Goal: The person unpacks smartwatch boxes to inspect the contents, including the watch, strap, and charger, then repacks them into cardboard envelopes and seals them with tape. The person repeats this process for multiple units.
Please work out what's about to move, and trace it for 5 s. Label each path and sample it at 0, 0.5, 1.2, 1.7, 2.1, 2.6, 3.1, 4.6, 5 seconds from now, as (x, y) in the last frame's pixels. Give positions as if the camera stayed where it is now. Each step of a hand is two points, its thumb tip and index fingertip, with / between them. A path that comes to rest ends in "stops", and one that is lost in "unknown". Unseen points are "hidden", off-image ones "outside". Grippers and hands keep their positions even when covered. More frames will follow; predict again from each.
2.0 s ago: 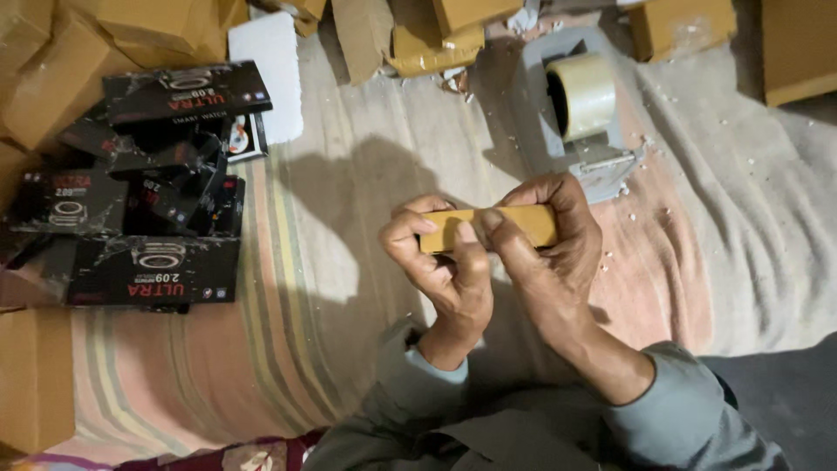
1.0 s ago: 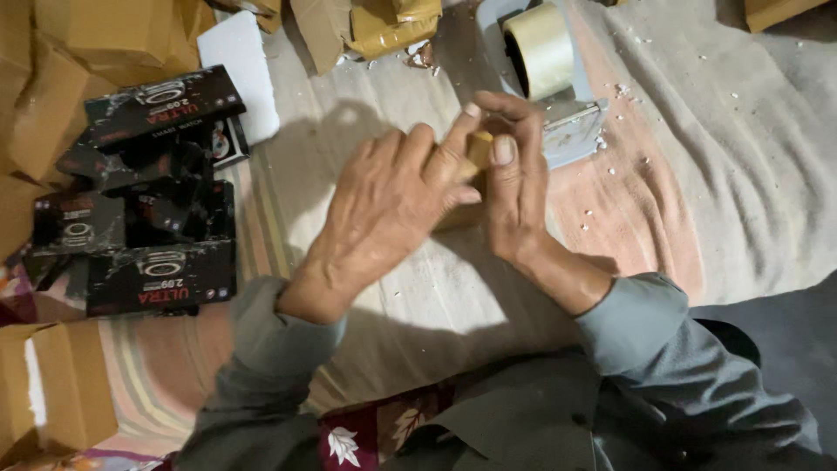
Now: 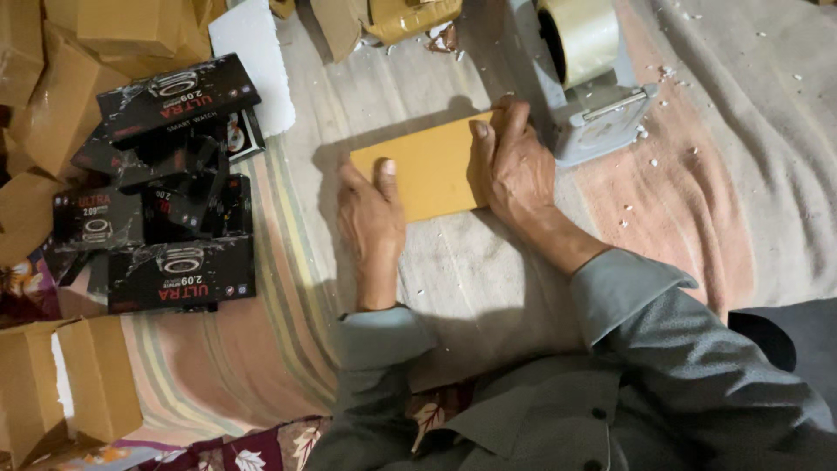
flat brown cardboard box: (432, 167) (439, 162) (438, 160) (444, 155) (443, 163) (446, 166) (445, 172) (463, 167) (460, 169)
left hand: (394, 162)/(350, 146) (443, 221)/(400, 125) (435, 211)/(400, 132) (421, 158)/(396, 135) (425, 144)/(404, 136) (415, 143)/(405, 135) (423, 143)/(404, 135) (442, 150)/(414, 143) (444, 156)/(412, 151)
right hand: (477, 124)/(504, 99) (468, 211)/(443, 117) (452, 206)/(439, 117) (442, 163)/(452, 120) (442, 151)/(462, 128) (465, 142)/(469, 121) (460, 144)/(475, 128) (482, 139)/(479, 120) (481, 149)/(474, 119)

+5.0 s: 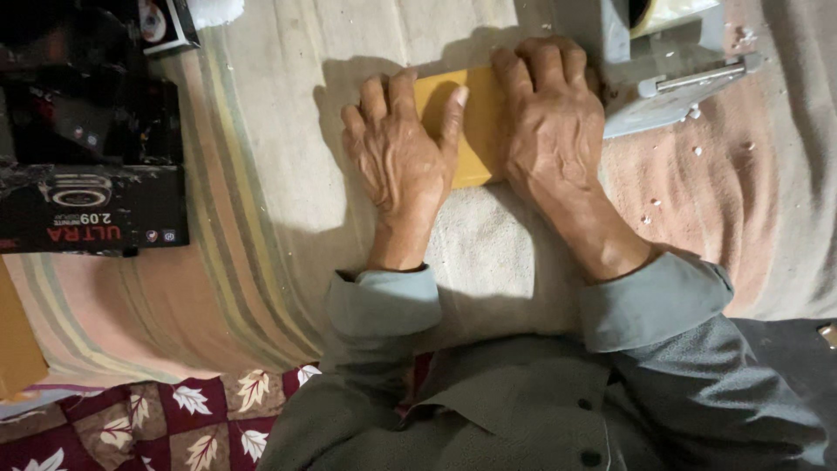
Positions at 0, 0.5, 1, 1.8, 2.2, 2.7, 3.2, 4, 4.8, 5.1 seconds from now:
flat brown cardboard box: (476, 126) (458, 188) (464, 201) (493, 232) (637, 278) outside outside stops
black ULTRA smartwatch box lid: outside outside outside outside outside outside outside outside (554, 194) (557, 206)
left hand: (453, 96)/(408, 78) (443, 187)/(396, 124) (433, 300)/(406, 239) (456, 275)/(381, 201) outside/(577, 433) (475, 354)/(442, 278) (306, 181)/(271, 139) outside/(267, 36) (492, 166)/(466, 161) (505, 171)/(498, 158)
right hand: (508, 99)/(509, 53) (466, 200)/(518, 112) (512, 288)/(532, 246) (613, 260)/(712, 178) outside outside outside (535, 261)/(541, 240) (571, 233)/(599, 201) (544, 250)/(600, 187)

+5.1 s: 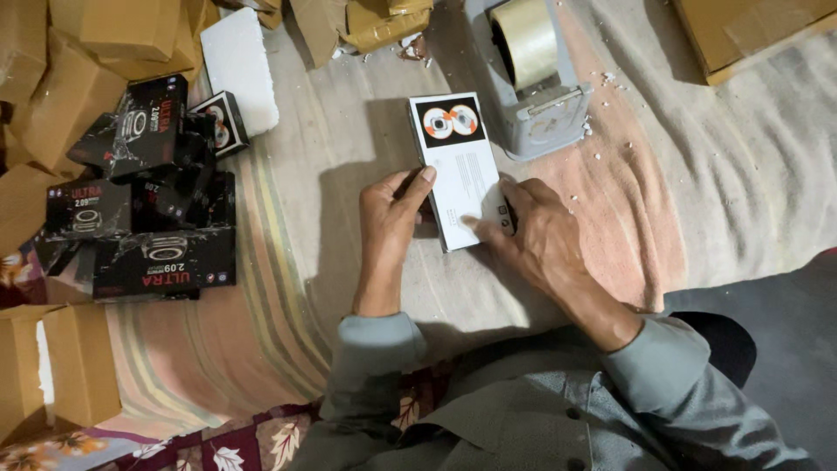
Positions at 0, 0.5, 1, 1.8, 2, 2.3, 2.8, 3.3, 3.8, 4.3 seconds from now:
black ULTRA smartwatch box lid: (451, 173) (414, 169) (425, 147) (357, 114) (355, 137) (311, 174) (326, 188) stops
white smartwatch box tray: (459, 170) (430, 148) (483, 140) (468, 91) (497, 100) (489, 116) (430, 179) (339, 106) (398, 145) (439, 166)
smartwatch body: hidden hidden (471, 201) (474, 198) (474, 198) (474, 198) (474, 198) (474, 195) (489, 162) (490, 169)
left hand: (430, 172)/(433, 174) (429, 176)/(420, 182) (453, 165)/(433, 146) (413, 178)/(344, 117) (363, 176)/(329, 129) (343, 203)/(294, 158) (423, 184)/(416, 170) (316, 94)/(326, 82) (378, 141)/(376, 110) (418, 161)/(410, 93)
right hand: (474, 225)/(505, 182) (472, 215)/(488, 163) (508, 185)/(522, 162) (532, 173)/(533, 134) (544, 155)/(548, 131) (557, 159)/(544, 140) (500, 142)/(505, 105) (464, 212)/(491, 181) (515, 144)/(480, 158) (515, 148)/(478, 155)

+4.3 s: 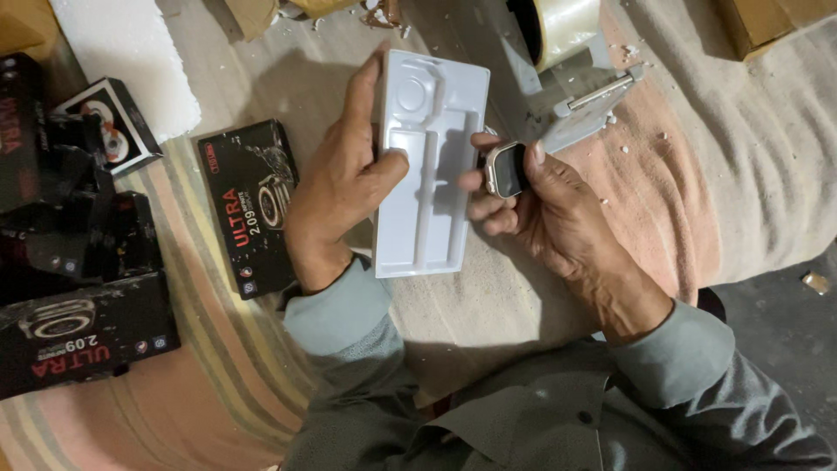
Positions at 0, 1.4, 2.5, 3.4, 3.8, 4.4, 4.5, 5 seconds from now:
white smartwatch box tray: (430, 164) (437, 188) (446, 195) (461, 245) (447, 192) (375, 159) (340, 150) (271, 153)
smartwatch body: (507, 170) (476, 139) (554, 153) (458, 179) (421, 124) (323, 112) (280, 119) (201, 163)
left hand: (395, 154)/(378, 46) (402, 161)/(389, 94) (415, 161)/(411, 90) (451, 187)/(466, 138) (411, 160)/(401, 77) (324, 121)/(305, 93) (280, 127)/(256, 109) (221, 167)/(188, 156)
right hand: (542, 141)/(479, 140) (507, 130)/(474, 107) (573, 107)/(522, 130) (485, 197)/(410, 143) (457, 150)/(454, 91) (504, 156)/(506, 132) (528, 173)/(527, 156) (477, 201)/(473, 191)

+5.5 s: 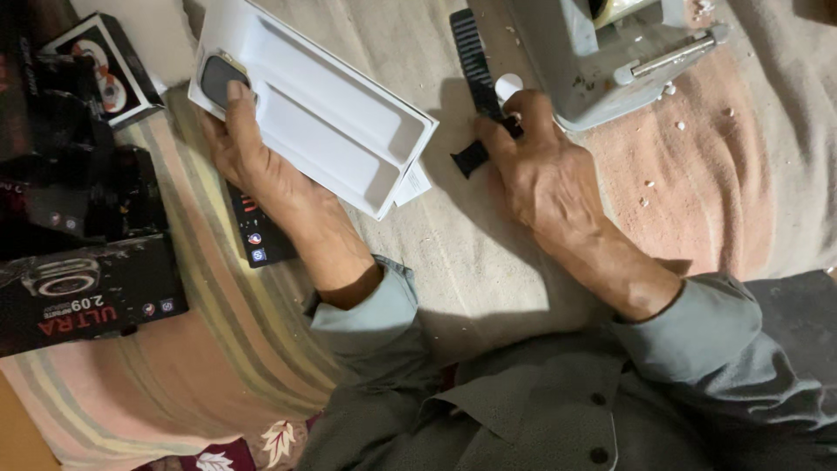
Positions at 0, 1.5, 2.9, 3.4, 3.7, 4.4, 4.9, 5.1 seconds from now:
white smartwatch box tray: (314, 105) (431, 129) (460, 121) (414, 109) (345, 95) (371, 116) (446, 151) (448, 157)
smartwatch body: (224, 81) (379, 63) (415, 70) (350, 64) (264, 73) (299, 75) (407, 78) (411, 86)
white charging cable with round puck: (513, 92) (534, 171) (442, 166) (431, 158) (372, 135) (384, 167) (439, 203) (437, 208)
long black ribbed watch strap: (475, 63) (475, 63) (475, 63) (475, 63) (475, 63) (508, 98) (478, 168) (470, 166)
left hand: (242, 101)/(223, 70) (378, 93)/(344, 24) (414, 97)/(363, 22) (341, 87)/(290, 28) (261, 94)/(220, 58) (297, 88)/(276, 50) (396, 91)/(381, 34) (399, 95)/(384, 36)
right hand: (501, 142)/(489, 126) (549, 182)/(536, 175) (484, 160)/(489, 147) (566, 150)/(570, 146) (537, 140)/(535, 128) (533, 87)/(536, 51) (495, 154)/(505, 144) (482, 154)/(499, 149)

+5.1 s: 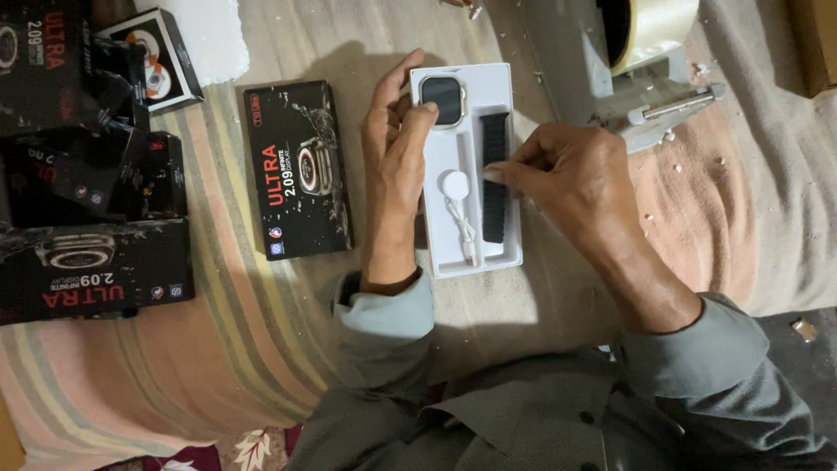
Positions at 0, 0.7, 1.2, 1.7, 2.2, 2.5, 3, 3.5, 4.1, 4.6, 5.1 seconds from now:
white smartwatch box tray: (467, 170) (384, 133) (400, 143) (412, 154) (448, 167) (454, 172) (457, 171) (459, 177) (451, 173) (455, 168) (455, 166)
smartwatch body: (441, 101) (330, 80) (353, 83) (374, 90) (421, 99) (430, 103) (431, 103) (434, 107) (424, 104) (429, 100) (433, 97)
white charging cable with round puck: (460, 212) (395, 178) (405, 191) (417, 203) (445, 213) (450, 216) (455, 215) (455, 221) (444, 219) (448, 213) (452, 212)
long black ribbed watch strap: (494, 177) (416, 138) (431, 152) (444, 166) (473, 180) (479, 176) (482, 176) (483, 175) (477, 186) (477, 175) (479, 173)
short black watch strap with buckle: (519, 186) (519, 186) (517, 194) (544, 164) (503, 183) (477, 191) (473, 196) (474, 208) (473, 192) (489, 181) (490, 180)
left hand: (429, 108)/(421, 53) (316, 99)/(315, 64) (334, 99)/(330, 54) (363, 100)/(354, 50) (408, 108)/(400, 55) (418, 110)/(409, 54) (417, 112)/(407, 56) (420, 115)/(413, 63) (410, 113)/(405, 62) (417, 108)/(408, 53) (423, 108)/(410, 50)
right hand: (500, 170)/(515, 168) (543, 180)/(549, 176) (534, 187)/(505, 184) (549, 168)/(543, 168) (515, 186)/(515, 179) (493, 191)/(502, 178) (491, 187)/(503, 184) (488, 190)/(501, 194) (507, 195)/(507, 168) (484, 199)/(500, 180) (483, 182)/(508, 173)

